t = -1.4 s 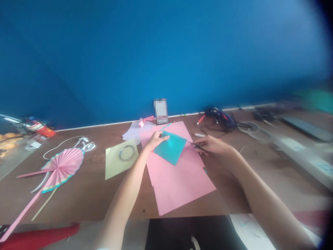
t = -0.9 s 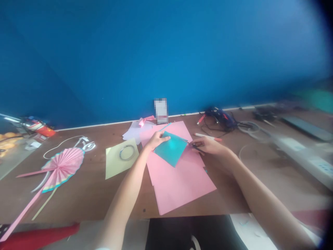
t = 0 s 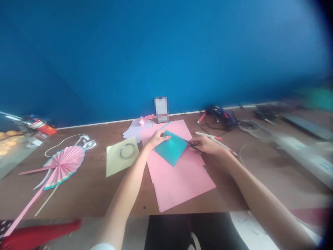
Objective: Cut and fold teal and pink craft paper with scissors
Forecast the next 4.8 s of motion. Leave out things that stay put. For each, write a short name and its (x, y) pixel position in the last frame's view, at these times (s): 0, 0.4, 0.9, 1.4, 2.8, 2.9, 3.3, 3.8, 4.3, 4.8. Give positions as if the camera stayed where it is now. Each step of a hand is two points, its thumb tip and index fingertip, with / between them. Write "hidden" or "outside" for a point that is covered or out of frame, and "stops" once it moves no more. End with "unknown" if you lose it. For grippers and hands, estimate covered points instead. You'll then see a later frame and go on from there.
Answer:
black-handled scissors: (191, 143) (191, 143) (191, 143) (191, 143) (185, 143) stops
right hand: (192, 148)/(188, 147) (192, 148)/(189, 148) (191, 148)/(188, 146) (191, 147)/(188, 146) (183, 149)/(181, 146) stops

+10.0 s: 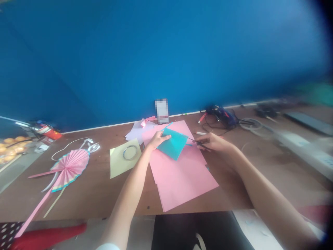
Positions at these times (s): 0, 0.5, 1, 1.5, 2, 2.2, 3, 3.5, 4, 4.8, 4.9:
black-handled scissors: (198, 142) (195, 142) (193, 143) (193, 143) (193, 143) (193, 143) (192, 143) (193, 143) (189, 142) stops
left hand: (171, 136)/(171, 136) (172, 137)/(171, 137) (173, 138)/(173, 139) (173, 139)/(173, 139) (173, 139)/(172, 139) (173, 138)/(173, 139) (173, 139)/(173, 139) (173, 138)/(172, 140) (174, 139)/(174, 140) (175, 141)/(175, 142) (175, 141)/(176, 142)
right hand: (198, 146)/(193, 144) (195, 147)/(189, 144) (192, 148)/(188, 145) (192, 148)/(187, 144) (192, 148)/(187, 143) (192, 148)/(188, 143) (192, 148)/(188, 144) (191, 148)/(187, 144) (189, 147)/(185, 144) stops

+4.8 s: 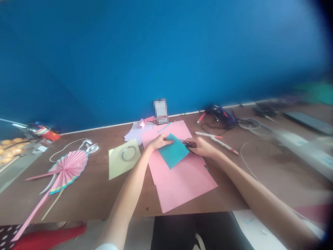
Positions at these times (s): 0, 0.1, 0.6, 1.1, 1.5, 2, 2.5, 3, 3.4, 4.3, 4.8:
teal paper sheet: (173, 151) (173, 151) (173, 150) (173, 151) (173, 151) (173, 153) (172, 153) (172, 153) (172, 154) (171, 153) (155, 148)
black-handled scissors: (186, 143) (186, 143) (186, 143) (186, 143) (186, 143) (186, 144) (184, 144) (182, 143) (182, 143) (185, 140) (191, 133)
left hand: (173, 142)/(174, 143) (173, 142)/(174, 143) (173, 142)/(174, 142) (173, 142)/(174, 142) (174, 142)/(174, 143) (174, 144)/(174, 144) (175, 144)/(173, 145) (175, 144)/(174, 145) (175, 145)/(173, 146) (173, 144)/(173, 144) (157, 141)/(158, 140)
right hand: (186, 148)/(183, 145) (187, 148)/(183, 145) (187, 148)/(183, 145) (188, 148)/(182, 145) (188, 148)/(182, 145) (186, 148)/(182, 146) (184, 149)/(180, 145) (184, 148)/(179, 145) (184, 148)/(179, 144) (185, 145)/(182, 141) (192, 138)/(190, 134)

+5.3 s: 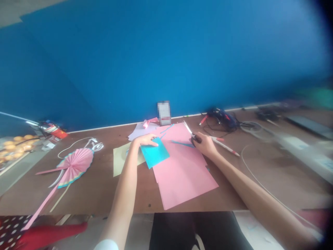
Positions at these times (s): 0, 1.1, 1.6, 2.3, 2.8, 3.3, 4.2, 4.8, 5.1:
teal paper sheet: (155, 153) (171, 145) stops
black-handled scissors: (193, 135) (197, 140) (197, 141) (195, 143) stops
left hand: (158, 146)/(161, 140) (170, 139)/(170, 136) stops
right hand: (193, 140)/(192, 137) (195, 145)/(191, 142) (195, 146)/(191, 142) (194, 146)/(190, 142) (193, 148)/(189, 143) stops

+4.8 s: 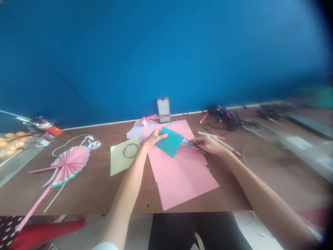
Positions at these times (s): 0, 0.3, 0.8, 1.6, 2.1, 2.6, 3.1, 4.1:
black-handled scissors: (194, 142) (193, 142) (193, 143) (192, 142) (191, 143) (189, 144) stops
right hand: (194, 146)/(189, 143) (194, 146)/(189, 144) (195, 147)/(189, 143) (194, 147)/(189, 143) (192, 148)/(187, 144) (189, 148)/(186, 146) stops

